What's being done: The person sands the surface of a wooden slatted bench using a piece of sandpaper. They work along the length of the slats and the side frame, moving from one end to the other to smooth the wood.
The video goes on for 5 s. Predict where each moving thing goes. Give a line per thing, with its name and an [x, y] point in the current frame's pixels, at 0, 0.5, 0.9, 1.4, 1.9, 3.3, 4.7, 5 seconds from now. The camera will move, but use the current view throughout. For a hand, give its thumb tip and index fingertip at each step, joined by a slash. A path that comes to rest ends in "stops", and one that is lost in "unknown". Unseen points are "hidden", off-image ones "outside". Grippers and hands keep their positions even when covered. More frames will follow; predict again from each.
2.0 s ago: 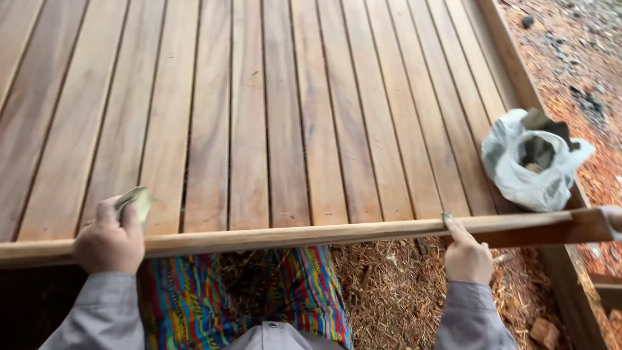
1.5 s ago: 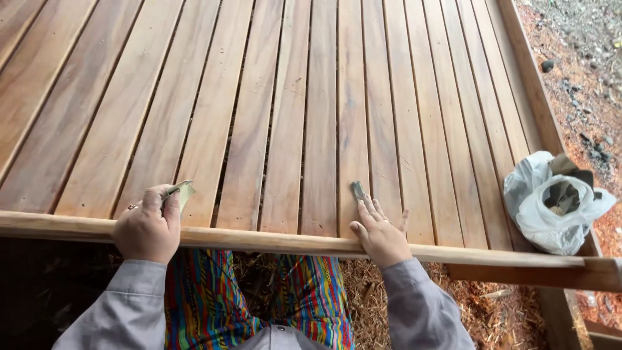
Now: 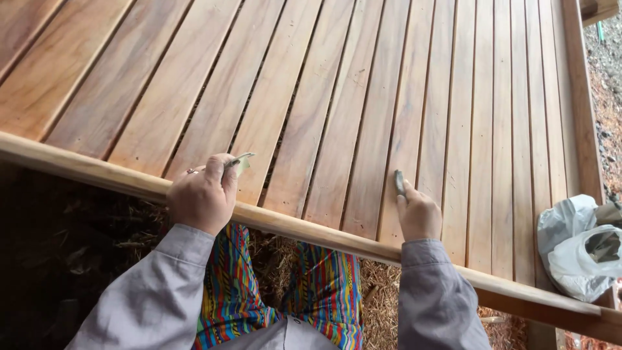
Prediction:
olive-green sandpaper piece: [239, 162] [243, 163] [245, 162] [246, 163] [244, 164] [163, 134] [156, 134] [112, 116]
folded gray sandpaper strip: [399, 181] [377, 145] [364, 165] [361, 160] [334, 153] [294, 141] [218, 130] [185, 142]
left hand: [234, 164]/[228, 162] [236, 164]/[234, 160] [236, 165]/[234, 161] [232, 165]/[234, 162] [235, 166]/[234, 163] [156, 139]/[151, 136] [146, 142]/[141, 143] [107, 120]/[98, 117]
right hand: [397, 198]/[403, 182] [365, 159]/[376, 145] [358, 184]/[366, 167] [355, 184]/[362, 164] [330, 177]/[335, 154] [288, 170]/[296, 141] [216, 172]/[222, 130] [177, 195]/[186, 147]

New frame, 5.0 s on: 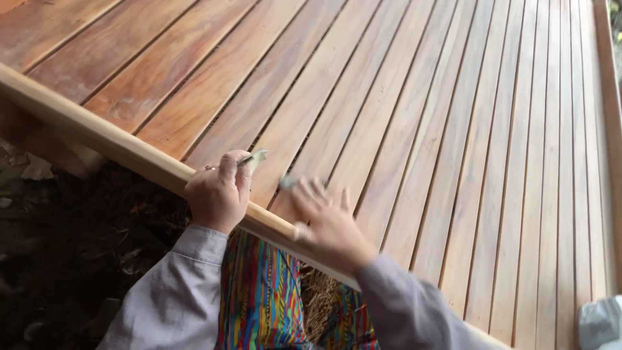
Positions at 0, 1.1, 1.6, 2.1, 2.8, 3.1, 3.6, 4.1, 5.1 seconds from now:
olive-green sandpaper piece: [254, 158] [255, 163] [249, 161] [310, 189] [369, 239] [387, 244] [388, 242] [378, 234] [385, 231]
folded gray sandpaper strip: [289, 184] [305, 139] [285, 194] [292, 193] [301, 192] [301, 192] [301, 192] [315, 191] [391, 226]
left hand: [250, 161]/[242, 157] [251, 166]/[240, 166] [245, 165]/[239, 159] [299, 187]/[294, 189] [363, 240]/[373, 229] [383, 255]/[374, 253] [392, 271]/[387, 265] [308, 195]/[310, 179] [371, 230]/[366, 221]
right hand: [284, 233]/[290, 189] [300, 178]/[307, 137] [297, 230]/[299, 187] [334, 236]/[342, 218] [382, 231]/[375, 233] [393, 227]/[387, 227] [393, 226]/[387, 225] [385, 227]/[387, 222] [378, 236]/[384, 221]

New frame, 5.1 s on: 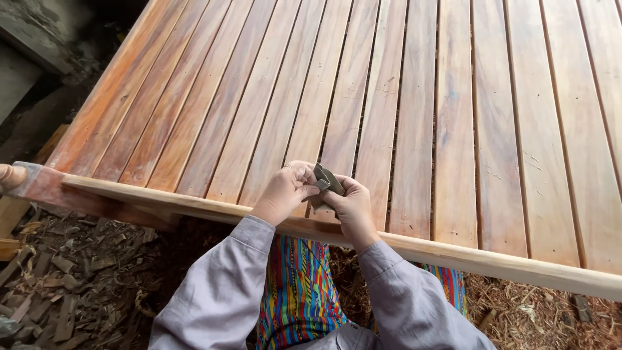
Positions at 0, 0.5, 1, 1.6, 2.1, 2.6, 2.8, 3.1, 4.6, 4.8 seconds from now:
olive-green sandpaper piece: [330, 185] [326, 172] [331, 171] [323, 170] [320, 170] [319, 174] [313, 176] [312, 173] [381, 169] [376, 201]
folded gray sandpaper strip: [322, 178] [311, 168] [318, 167] [309, 165] [309, 166] [307, 173] [303, 174] [304, 173] hidden hidden
left hand: [322, 189]/[315, 183] [321, 173]/[309, 163] [327, 172]/[316, 169] [323, 167]/[313, 173] [323, 176]/[315, 169] [324, 174]/[322, 169] [320, 172]/[319, 174] [318, 175]/[317, 177] [369, 171]/[379, 166] [367, 205]/[373, 198]
right hand: [314, 191]/[320, 177] [331, 184]/[333, 168] [338, 177]/[352, 168] [331, 188]/[330, 174] [331, 192]/[324, 176] [334, 186]/[340, 167] [328, 189]/[328, 172] [326, 188]/[323, 172] [552, 226]/[571, 217] [552, 230]/[561, 220]

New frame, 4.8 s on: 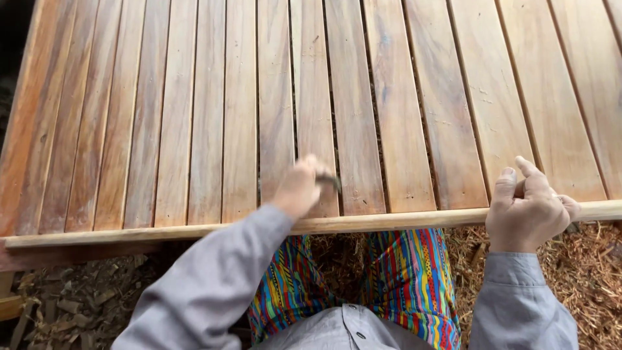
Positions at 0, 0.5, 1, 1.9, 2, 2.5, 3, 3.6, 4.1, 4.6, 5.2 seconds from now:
olive-green sandpaper piece: [329, 181] [327, 157] [317, 134] [331, 160] [329, 141] [363, 192] [386, 187] [389, 201] [377, 165] [362, 168] [348, 169]
left hand: [322, 187]/[326, 179] [325, 166]/[321, 156] [313, 144]/[311, 132] [325, 169]/[326, 161] [331, 152]/[329, 143] [355, 199]/[371, 196] [379, 193]/[389, 186] [386, 207]/[386, 207] [371, 168]/[373, 166] [352, 173]/[360, 167] [335, 170]/[354, 175]
right hand: [512, 172]/[521, 159] [520, 176]/[516, 162] [519, 181]/[514, 165] [521, 179]/[515, 166] [519, 181]/[513, 167] [522, 180]/[514, 167] [523, 180]/[515, 168] [525, 181]/[518, 167] [523, 181]/[517, 168] stops

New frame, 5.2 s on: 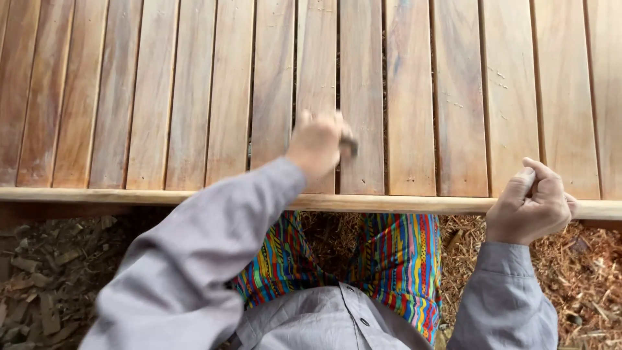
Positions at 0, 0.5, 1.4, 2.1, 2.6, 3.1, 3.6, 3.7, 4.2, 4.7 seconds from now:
olive-green sandpaper piece: [349, 145] [350, 140] [356, 180] [386, 182] [385, 130] [413, 111] [413, 112] [431, 157] [445, 165] [415, 147]
left hand: [335, 145]/[355, 152] [348, 147]/[350, 142] [347, 185]/[354, 181] [376, 189]/[382, 183] [375, 135]/[371, 130] [400, 113]/[402, 110] [414, 119]/[414, 116] [418, 160]/[439, 165] [441, 161]/[434, 163] [403, 143]/[402, 146]

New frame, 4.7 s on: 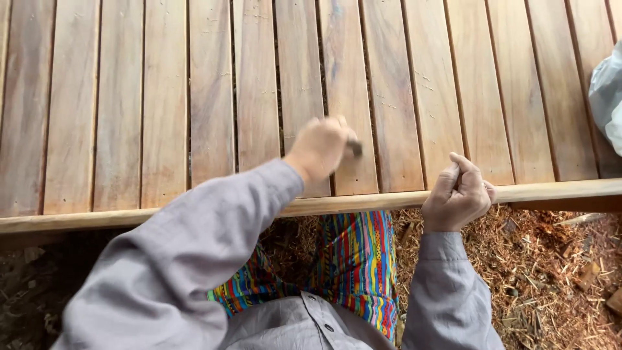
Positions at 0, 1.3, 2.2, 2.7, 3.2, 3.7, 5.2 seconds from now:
olive-green sandpaper piece: [355, 148] [340, 160] [377, 172] [360, 106] [385, 173] [369, 109] [398, 174]
left hand: [343, 144]/[344, 147] [336, 139]/[337, 151] [366, 162]/[367, 167] [343, 103]/[344, 109] [373, 166]/[379, 172] [352, 106]/[353, 109] [370, 191]/[374, 183]
right hand: [455, 168]/[450, 157] [455, 167]/[450, 158] [454, 166]/[450, 156] [451, 170]/[444, 158] [451, 170]/[445, 159] [452, 170]/[445, 158] [400, 173]/[400, 166]

